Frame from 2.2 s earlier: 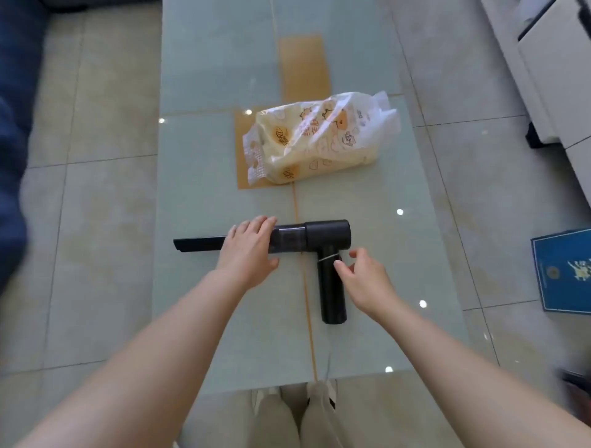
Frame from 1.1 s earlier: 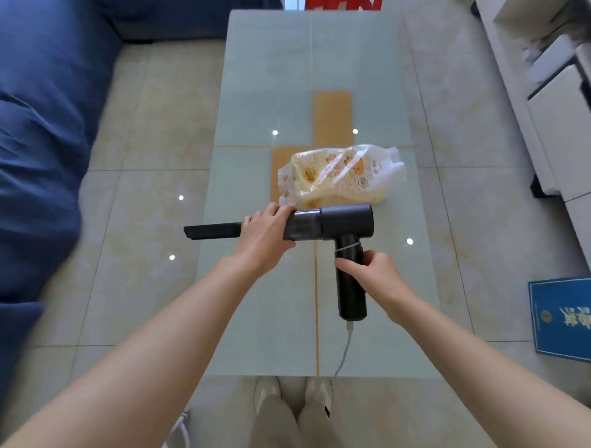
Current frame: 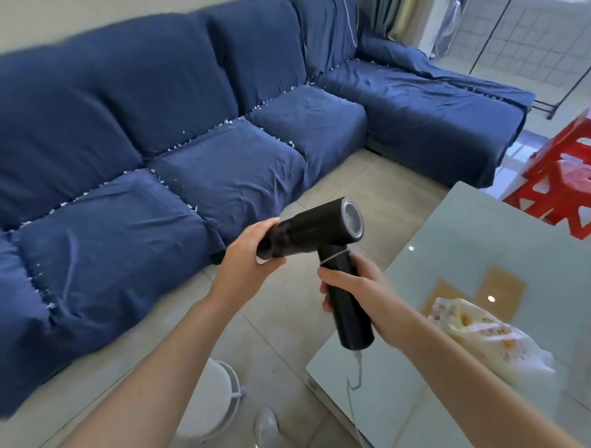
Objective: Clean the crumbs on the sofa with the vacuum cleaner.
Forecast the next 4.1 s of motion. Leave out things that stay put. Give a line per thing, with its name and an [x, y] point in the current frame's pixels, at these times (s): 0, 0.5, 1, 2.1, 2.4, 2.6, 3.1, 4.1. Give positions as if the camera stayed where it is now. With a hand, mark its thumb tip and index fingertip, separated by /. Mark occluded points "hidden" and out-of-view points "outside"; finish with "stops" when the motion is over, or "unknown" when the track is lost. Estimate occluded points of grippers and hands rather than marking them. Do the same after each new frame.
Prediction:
black handheld vacuum cleaner: [309, 232] [143, 188] [103, 149] outside [7, 204] [23, 218] [41, 232] [47, 236]
left hand: [284, 258]/[279, 221] [138, 220]/[123, 188] [105, 179]/[87, 155] [35, 244]/[24, 250] [54, 257]/[46, 263] [71, 264]/[56, 271] [86, 274]/[66, 274] [93, 268]/[81, 272]
right hand: [318, 277]/[321, 270] [169, 202]/[160, 217] [125, 153]/[126, 166] [7, 173]/[28, 178] [18, 205]/[34, 204] [33, 220]/[45, 218] [52, 234]/[56, 231] [56, 239]/[60, 237]

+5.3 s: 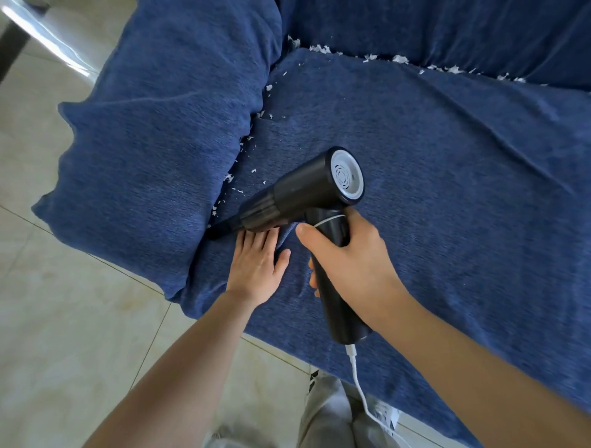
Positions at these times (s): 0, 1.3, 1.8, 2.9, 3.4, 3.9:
black handheld vacuum cleaner: [300, 192] [331, 158] [315, 146] [344, 147] [371, 129] [328, 131]
left hand: [287, 249]/[275, 227] [291, 249]/[282, 222] [296, 245]/[290, 202] [297, 239]/[291, 205] [299, 237]/[296, 204] [299, 243]/[300, 198]
right hand: [301, 228]/[312, 228] [319, 191]/[328, 197] [301, 177]/[313, 183] [336, 188]/[350, 191] [361, 163]/[372, 175] [316, 167]/[328, 173]

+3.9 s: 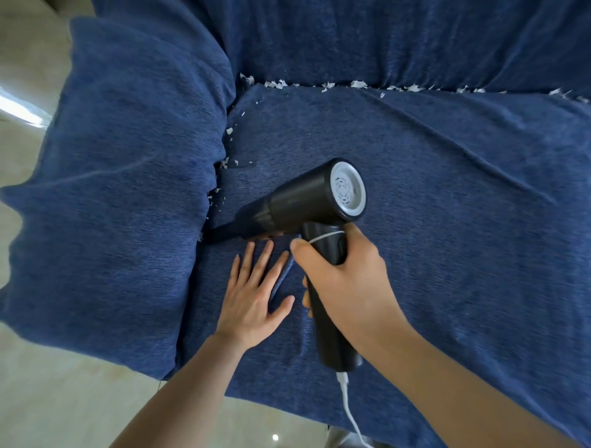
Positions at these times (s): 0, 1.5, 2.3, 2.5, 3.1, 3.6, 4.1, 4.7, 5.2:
black handheld vacuum cleaner: [299, 201] [302, 159] [293, 146] [307, 119] [321, 138] [328, 101] [355, 87] [316, 66] [319, 48]
left hand: [290, 295]/[282, 249] [274, 241]/[272, 212] [276, 242]/[274, 207] [275, 219]/[273, 188] [287, 220]/[286, 196] [304, 197]/[302, 168] [307, 198]/[303, 170] [300, 168]/[296, 143] [304, 174]/[299, 131]
right hand: [293, 242]/[308, 245] [296, 197]/[309, 203] [287, 182]/[300, 188] [300, 157]/[312, 165] [316, 174]/[327, 181] [322, 130]/[332, 140] [353, 123]/[362, 132] [308, 99]/[320, 106] [309, 81]/[319, 87]

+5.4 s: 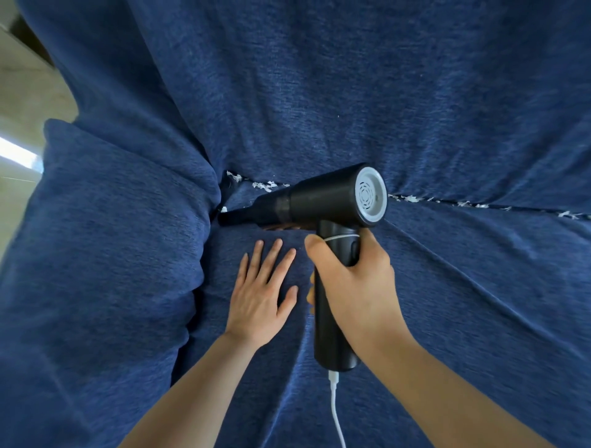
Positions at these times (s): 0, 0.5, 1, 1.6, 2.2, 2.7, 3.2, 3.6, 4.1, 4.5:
black handheld vacuum cleaner: [316, 201] [317, 180] [319, 149] [307, 151] [341, 183] [305, 144] [307, 147] [333, 170] [361, 182] [367, 222]
left hand: [290, 285]/[288, 246] [289, 248]/[280, 214] [291, 245]/[285, 219] [291, 246]/[284, 222] [291, 249]/[283, 221] [292, 249]/[284, 218] [292, 250]/[283, 218] [292, 250]/[285, 219] [309, 235]/[299, 209] [319, 243]/[306, 214]
right hand: [306, 238]/[318, 244] [306, 217]/[318, 224] [307, 180]/[317, 186] [297, 182]/[310, 188] [338, 230]/[353, 236] [308, 185]/[329, 186] [320, 192]/[343, 181] [344, 223]/[366, 202] [389, 236]/[391, 204] [405, 258]/[417, 229]

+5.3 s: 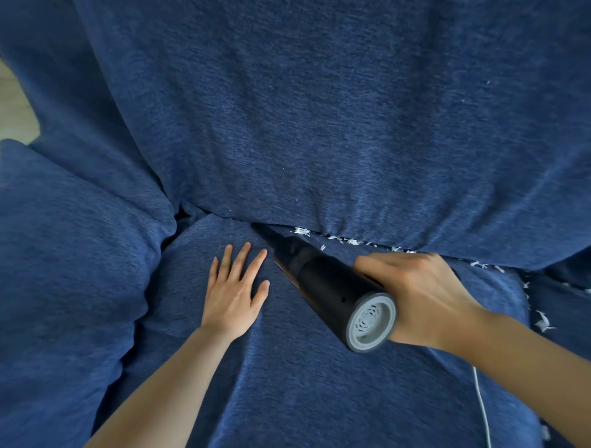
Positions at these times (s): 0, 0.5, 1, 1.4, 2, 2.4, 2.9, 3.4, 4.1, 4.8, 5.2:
black handheld vacuum cleaner: [325, 287] [311, 299] [357, 291] [365, 286] [373, 296] [392, 316] [417, 320] [448, 336] [466, 322] [497, 331] [512, 331]
left hand: [265, 280]/[259, 249] [274, 284]/[259, 252] [288, 282]/[279, 252] [299, 282]/[285, 251] [299, 282]/[285, 250] [310, 288]/[293, 254] [314, 286]/[293, 254] [334, 275]/[303, 244] [351, 289]/[333, 256] [369, 289]/[340, 260] [391, 298]/[359, 264]
right hand: [366, 303]/[372, 295] [348, 314]/[352, 302] [399, 310]/[403, 293] [405, 315]/[412, 291] [420, 327]/[423, 302] [440, 343]/[445, 325] [473, 347]/[471, 333] [502, 362]/[504, 343] [526, 356]/[519, 338] [553, 374]/[558, 350] [570, 378]/[581, 355]

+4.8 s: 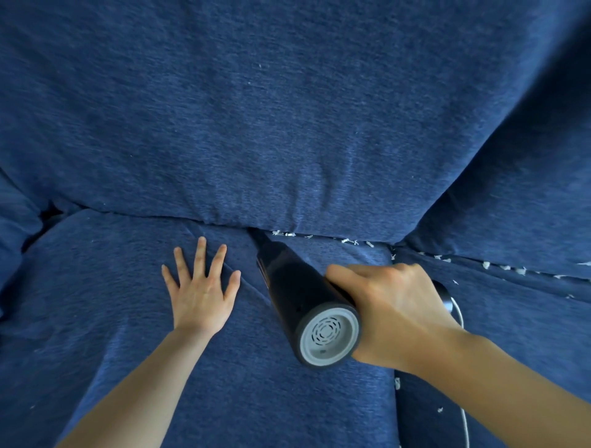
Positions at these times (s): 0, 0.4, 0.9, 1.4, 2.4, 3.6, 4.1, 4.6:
black handheld vacuum cleaner: [299, 292] [310, 291] [329, 296] [362, 301] [422, 308] [476, 312] [499, 311] [548, 279]
left hand: [238, 270]/[220, 246] [258, 277]/[238, 248] [266, 278]/[247, 250] [281, 292]/[255, 260] [311, 303]/[284, 270] [359, 306]/[325, 272] [354, 306]/[337, 275] [373, 332]/[350, 298]
right hand: [339, 323]/[341, 302] [352, 325]/[357, 304] [371, 329]/[379, 309] [408, 334]/[416, 317] [470, 349]/[481, 326] [520, 358]/[533, 337] [548, 357]/[549, 340] [554, 321]/[584, 334]

